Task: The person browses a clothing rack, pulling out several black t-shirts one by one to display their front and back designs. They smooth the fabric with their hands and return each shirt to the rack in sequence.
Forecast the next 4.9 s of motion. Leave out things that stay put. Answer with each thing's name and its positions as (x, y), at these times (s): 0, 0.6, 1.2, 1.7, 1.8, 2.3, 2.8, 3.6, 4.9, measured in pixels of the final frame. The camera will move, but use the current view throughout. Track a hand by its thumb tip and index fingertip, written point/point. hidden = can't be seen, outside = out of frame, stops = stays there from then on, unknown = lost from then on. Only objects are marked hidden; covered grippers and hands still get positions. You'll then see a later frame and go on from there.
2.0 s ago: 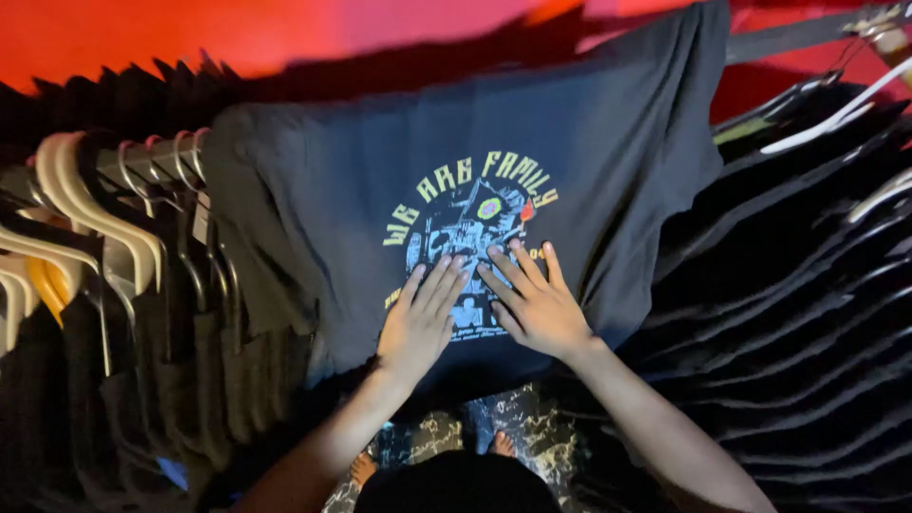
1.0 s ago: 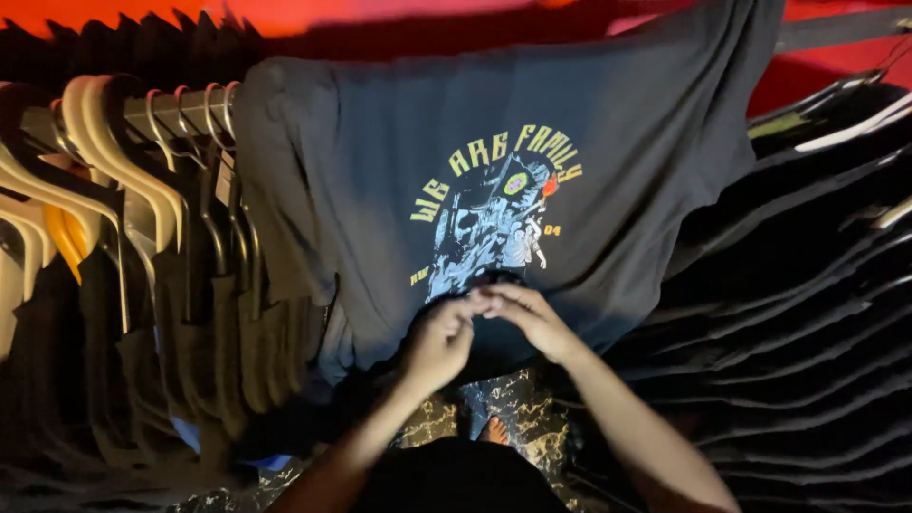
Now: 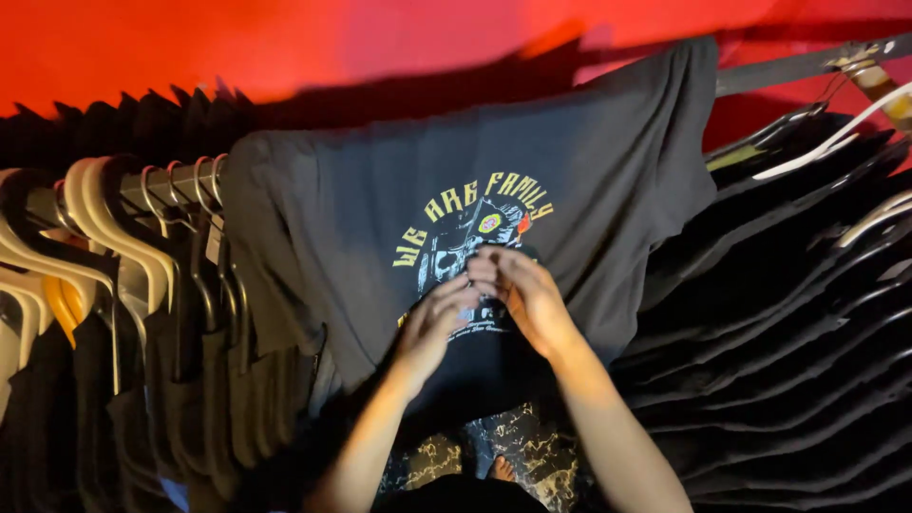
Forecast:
left hand: (459, 305)/(464, 279) (472, 233)/(484, 206) (472, 245)/(488, 189) (439, 251)/(444, 202) (437, 273)/(438, 225) (420, 305)/(424, 259) (396, 295)/(384, 246) (405, 304)/(384, 243) (434, 294)/(427, 235)
right hand: (502, 260)/(482, 247) (499, 204)/(478, 190) (477, 223)/(485, 171) (491, 243)/(517, 198) (497, 247)/(523, 201) (503, 295)/(523, 251) (436, 300)/(428, 256) (422, 294)/(423, 246) (460, 273)/(473, 226)

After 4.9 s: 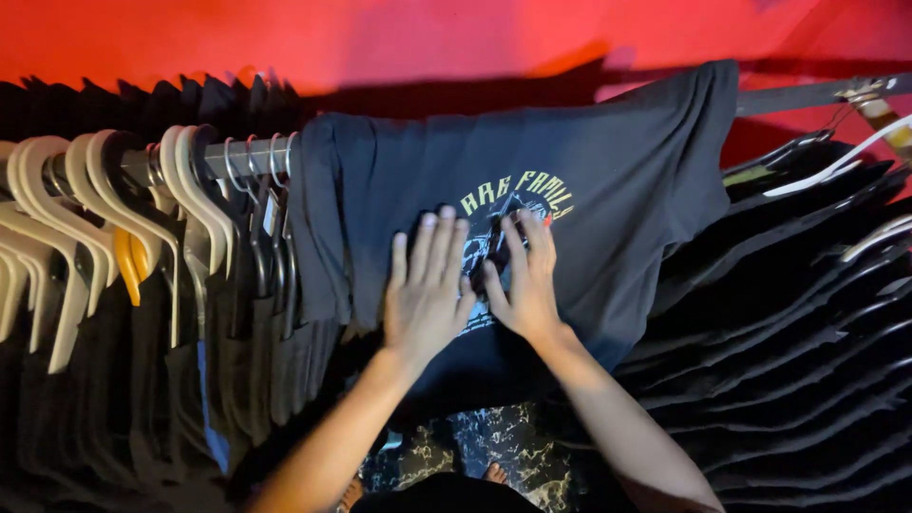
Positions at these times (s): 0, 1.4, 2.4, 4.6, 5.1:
black "We Are Family" t-shirt on wooden hanger: (492, 249) (492, 249) (491, 236) (455, 359) (482, 354)
black t-shirt on wooden hanger: hidden hidden hidden (546, 209) (492, 248)
left hand: (465, 279)/(465, 221) (467, 258)/(472, 217) (404, 66)/(367, 101) unknown
right hand: (486, 264)/(504, 219) (493, 284)/(490, 276) (632, 40)/(654, 81) (464, 257)/(463, 194) (584, 199)/(530, 187)

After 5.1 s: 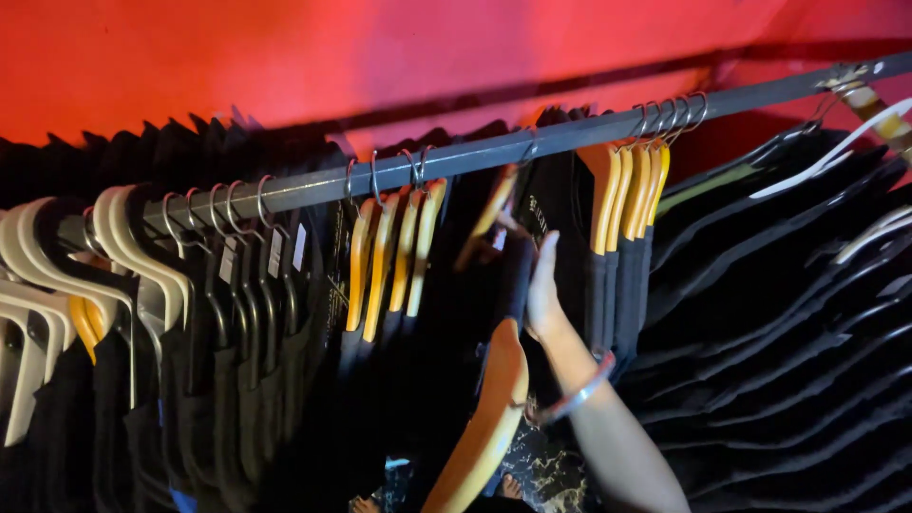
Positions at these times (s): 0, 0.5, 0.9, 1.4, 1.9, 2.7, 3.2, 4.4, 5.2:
black "We Are Family" t-shirt on wooden hanger: (460, 390) (486, 380) (533, 342) (532, 296) (510, 305) (418, 335) (404, 333) (392, 366) (421, 353)
black t-shirt on wooden hanger: (463, 278) (477, 299) (477, 299) (477, 299) (477, 299) (395, 334) (387, 342) (361, 380) (404, 359)
bunch of black t-shirts on wooden hangers: (379, 328) (379, 328) (379, 328) (379, 328) (379, 328) (379, 328) (352, 356) (323, 399) (371, 377)
right hand: (553, 222)/(501, 210) (544, 203)/(541, 202) (577, 198)/(593, 161) (559, 122)/(566, 91) (526, 201)/(555, 163) (420, 260)/(434, 205) (364, 278)/(416, 210) (331, 246)/(363, 182) (377, 226)/(365, 213)

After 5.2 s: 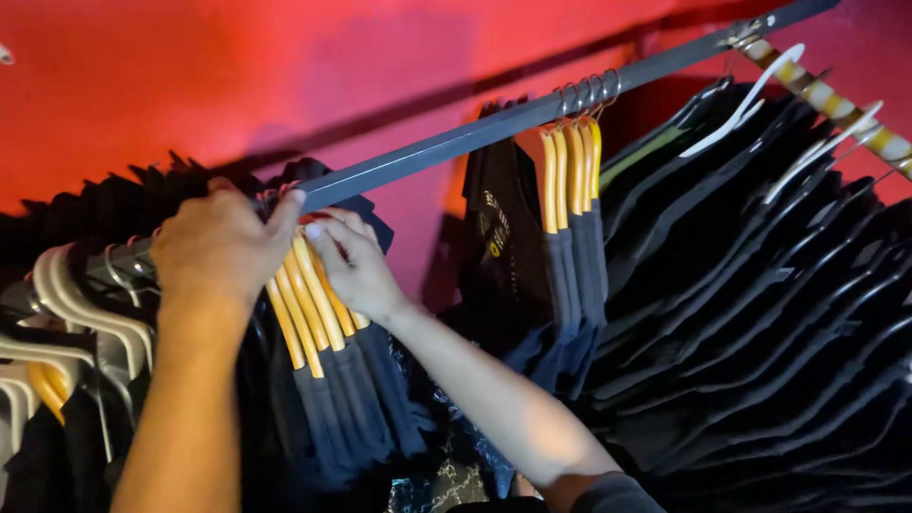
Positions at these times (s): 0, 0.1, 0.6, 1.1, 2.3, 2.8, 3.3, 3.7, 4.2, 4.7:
black "We Are Family" t-shirt on wooden hanger: (378, 349) (381, 345) (385, 318) (396, 312) (396, 312) hidden hidden hidden hidden hidden
black t-shirt with small diamond logo on wooden hanger: (530, 245) (530, 245) (533, 252) (501, 270) (409, 346) (391, 336) (411, 255) (399, 240) (420, 235) (427, 259)
bunch of black t-shirts on wooden hangers: (322, 378) (330, 373) (329, 360) (294, 290) (294, 290) hidden hidden hidden hidden hidden
left hand: (299, 190)/(231, 216) (292, 189)/(233, 220) (267, 185)/(202, 207) (378, 249)/(332, 215) (276, 422)/(284, 371) (184, 335)/(189, 283) (227, 195)/(236, 210) (209, 180)/(175, 185) (277, 259)/(224, 241) (291, 347)/(285, 347)
right hand: (314, 235)/(302, 225) (320, 234)/(302, 224) (523, 213)/(551, 175) (497, 224)/(514, 192) (509, 226)/(518, 160) (592, 175)/(606, 141) (575, 68)/(589, 42) (513, 74)/(523, 56) (589, 152)/(604, 136) (638, 186)/(630, 191)

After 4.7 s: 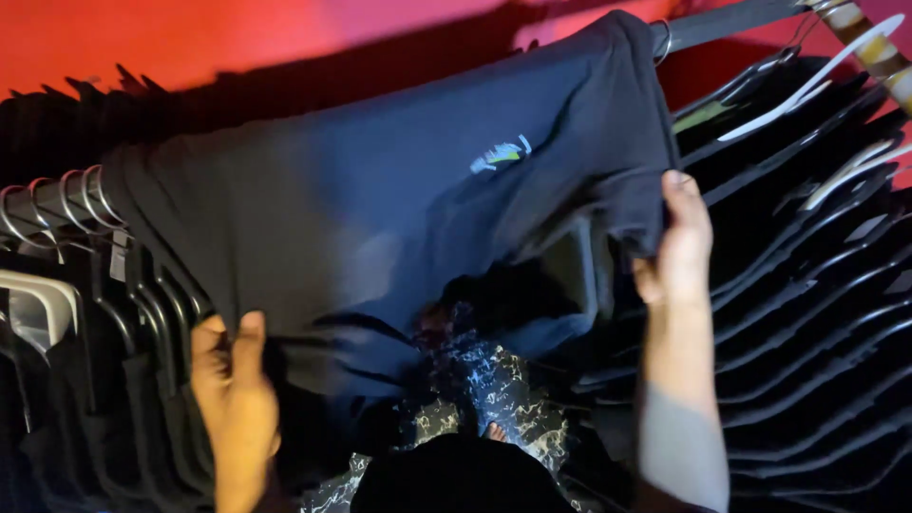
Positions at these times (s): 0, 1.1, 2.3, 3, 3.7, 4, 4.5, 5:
black t-shirt with small diamond logo on wooden hanger: (413, 235) (431, 270) (407, 243) stops
right hand: (668, 176)/(657, 179) (698, 330)/(683, 292) (472, 239)/(485, 184) (516, 225)/(545, 176) (478, 246)/(476, 197) (496, 219)/(529, 165) (483, 233)/(491, 184) (526, 229)/(550, 182)

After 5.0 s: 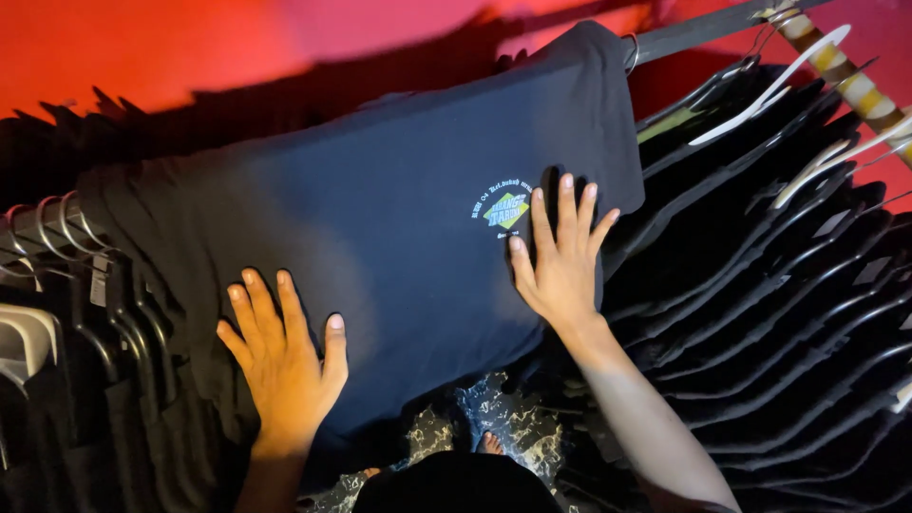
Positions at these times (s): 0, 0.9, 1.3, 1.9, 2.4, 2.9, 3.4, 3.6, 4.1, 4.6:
left hand: (334, 323)/(280, 276) (336, 325)/(282, 278) (336, 323)/(283, 278) (338, 323)/(284, 277) (339, 323)/(284, 278) (340, 324)/(286, 278) (340, 325)/(286, 278) (291, 295)/(275, 250) (293, 133)/(252, 142) (242, 48)/(215, 93)
right hand: (515, 238)/(537, 192) (524, 230)/(528, 191) (497, 256)/(497, 214) (511, 247)/(520, 201) (484, 265)/(488, 220) (490, 276)/(494, 231) (523, 248)/(529, 213) (579, 157)/(594, 122) (483, 80)/(505, 65) (472, 7)/(517, 17)

